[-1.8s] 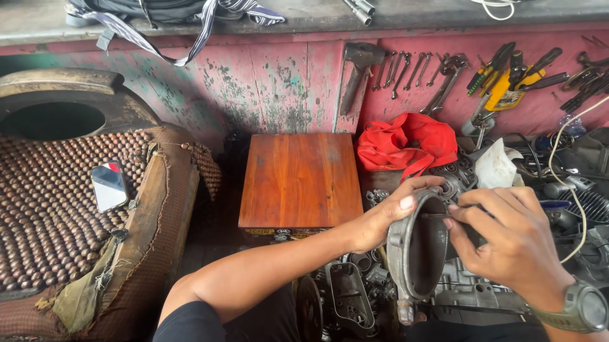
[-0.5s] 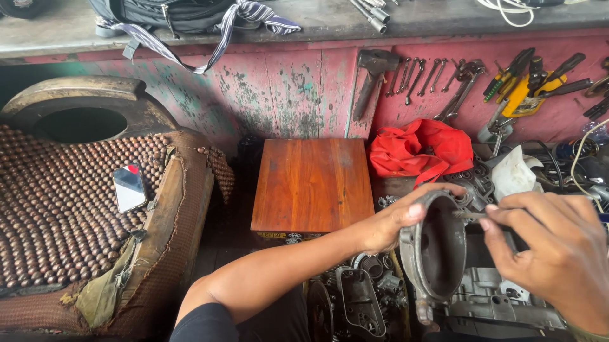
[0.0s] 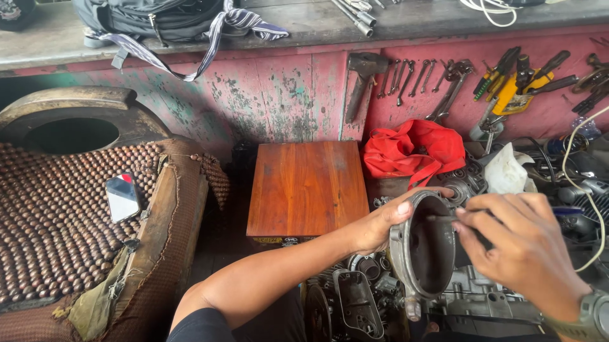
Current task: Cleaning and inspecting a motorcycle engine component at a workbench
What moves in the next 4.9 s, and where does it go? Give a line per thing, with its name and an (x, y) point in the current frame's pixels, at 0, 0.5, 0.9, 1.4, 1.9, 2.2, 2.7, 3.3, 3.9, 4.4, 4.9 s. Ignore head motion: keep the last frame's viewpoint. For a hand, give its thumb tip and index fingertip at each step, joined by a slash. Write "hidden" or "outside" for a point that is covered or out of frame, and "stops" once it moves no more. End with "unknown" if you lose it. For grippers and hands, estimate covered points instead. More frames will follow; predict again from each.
small brush with blue handle: (457, 219) (483, 208) (463, 220) (485, 211) (463, 224) (473, 216) (464, 219) (459, 225) (478, 213) (471, 220) (480, 215)
left hand: (409, 208)/(448, 195) (402, 197)/(444, 189) (402, 204)/(440, 188) (400, 202)/(441, 189) (403, 205)/(441, 189) (401, 204)/(441, 188) (407, 208)/(444, 193) (405, 201)/(441, 187) stops
right hand: (456, 221)/(462, 221) (481, 210)/(490, 217) (460, 223)/(471, 227) (481, 210)/(494, 214) (455, 226)/(467, 226) (468, 219)/(479, 220) (456, 222)/(470, 222) (451, 226)/(464, 225) (469, 215)/(483, 216) (461, 220)/(476, 220) (472, 216)/(484, 216)

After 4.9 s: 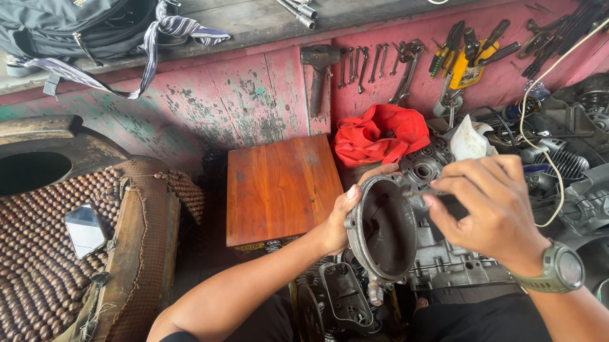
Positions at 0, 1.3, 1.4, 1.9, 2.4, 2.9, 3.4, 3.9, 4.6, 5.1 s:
round grey metal engine cover: (383, 230) (380, 229) (381, 228) (384, 226) (372, 198) (370, 194) (370, 195) (375, 202) (396, 209) (393, 207)
small brush with blue handle: (433, 192) (450, 180) (427, 195) (443, 175) (416, 186) (445, 173) (417, 179) (454, 165) (450, 169) (443, 173)
left hand: (357, 189)/(394, 168) (357, 195)/(397, 165) (357, 191)/(395, 167) (355, 181)/(399, 173) (320, 165)/(386, 166) (317, 168)/(374, 161) (324, 172)/(367, 165) (344, 204)/(382, 150) (406, 259)/(400, 165) (402, 255)/(399, 165)
right hand: (426, 194)/(437, 192) (443, 181)/(456, 190) (418, 202)/(430, 203) (431, 182)/(444, 186) (406, 190)/(410, 186) (442, 174)/(441, 162) (426, 186)/(424, 179) (460, 173)/(462, 161) (458, 173)/(451, 165) (451, 172)/(451, 172)

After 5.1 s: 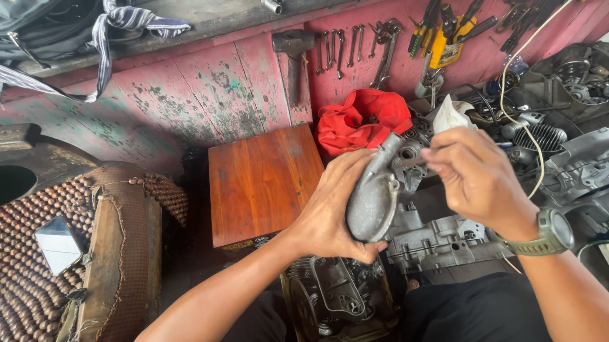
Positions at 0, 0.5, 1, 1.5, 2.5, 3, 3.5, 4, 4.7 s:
round grey metal engine cover: (372, 201) (377, 200) (377, 197) (375, 194) stops
small brush with blue handle: (422, 161) (415, 171) (406, 177) (425, 165) (408, 181) (411, 179) (413, 170) (417, 168) (409, 179)
left hand: (384, 250)/(376, 157) (391, 240)/(379, 160) (395, 240)/(381, 162) (392, 230)/(379, 161) (389, 227)/(376, 161) (386, 226)/(379, 163) (388, 227)/(375, 161) (388, 231)/(375, 160) (389, 232)/(374, 161)
right hand: (430, 159)/(430, 159) (419, 167)/(421, 172) (423, 177)/(414, 184) (443, 156)/(436, 164) (434, 174)/(410, 175) (431, 174)/(414, 176) (426, 166)/(416, 170) (430, 161)/(421, 162) (433, 176)/(410, 173)

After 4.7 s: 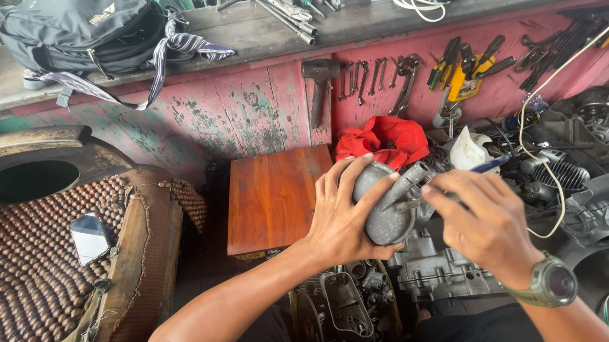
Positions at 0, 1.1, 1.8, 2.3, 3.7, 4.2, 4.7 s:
small brush with blue handle: (425, 198) (423, 202) (426, 194) (423, 196) (426, 193) (430, 186) (421, 197)
left hand: (404, 247)/(393, 178) (408, 246)/(393, 179) (406, 245)/(390, 177) (406, 247)/(390, 177) (401, 238)/(380, 167) (402, 246)/(382, 168) (403, 263)/(390, 176)
right hand: (448, 195)/(426, 192) (450, 202)/(425, 193) (453, 189)/(430, 188) (447, 191)/(427, 189) (437, 193)/(428, 190) (444, 183)/(435, 184) (444, 190)/(423, 190)

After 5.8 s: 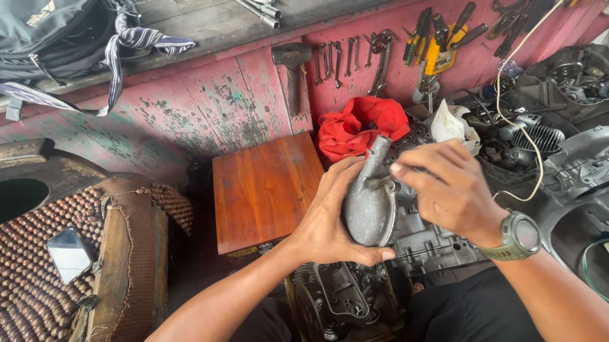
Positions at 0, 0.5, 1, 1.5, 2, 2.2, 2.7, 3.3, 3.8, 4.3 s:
small brush with blue handle: (397, 175) (420, 152) (415, 163) (421, 167) (432, 145) (409, 165) (412, 170) (413, 159) (407, 164) (411, 160)
left hand: (389, 259)/(367, 163) (384, 262)/(372, 165) (380, 259)/(376, 165) (375, 263)/(377, 172) (370, 256)/(366, 168) (372, 258)/(369, 164) (370, 264)/(367, 162) (369, 259)/(359, 155) stops
right hand: (414, 171)/(396, 170) (419, 156)/(423, 157) (418, 166)/(420, 166) (429, 177)/(427, 176) (436, 153)/(436, 147) (417, 172)/(411, 177) (416, 177)/(418, 175) (419, 169)/(417, 168) (411, 171)/(412, 170) (415, 168)/(418, 168)

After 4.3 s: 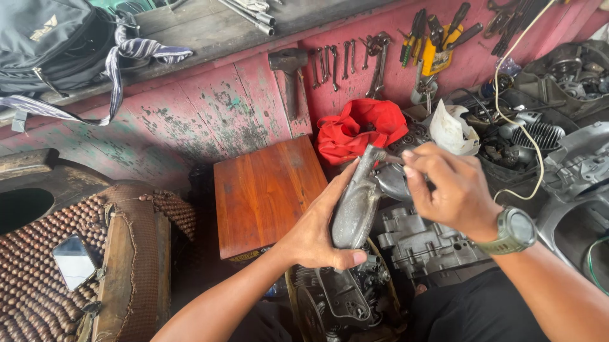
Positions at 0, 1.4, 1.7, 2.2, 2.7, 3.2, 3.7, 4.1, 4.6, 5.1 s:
round grey metal engine cover: (355, 209) (353, 211) (353, 211) (351, 211) (345, 217) (344, 217) (340, 215) stops
small brush with blue handle: (403, 161) (389, 179) (390, 178) (396, 169) (402, 157) (408, 155) (410, 148) (403, 152) (393, 159) (389, 160)
left hand: (362, 264)/(355, 160) (354, 265)/(351, 155) (356, 265)/(353, 154) (342, 255)/(354, 161) (321, 236)/(354, 163) (302, 214)/(360, 164) (293, 202)/(335, 188) (293, 195)/(329, 187) (291, 193)/(335, 188) (287, 197)/(331, 185)
right hand: (407, 168)/(411, 168) (394, 182)/(395, 184) (397, 180)/(395, 182) (399, 179)/(406, 178) (409, 166)/(413, 161) (415, 162)/(415, 149) (414, 154)/(416, 144) (406, 158)/(407, 149) (396, 161)/(393, 154) (398, 159)/(390, 153)

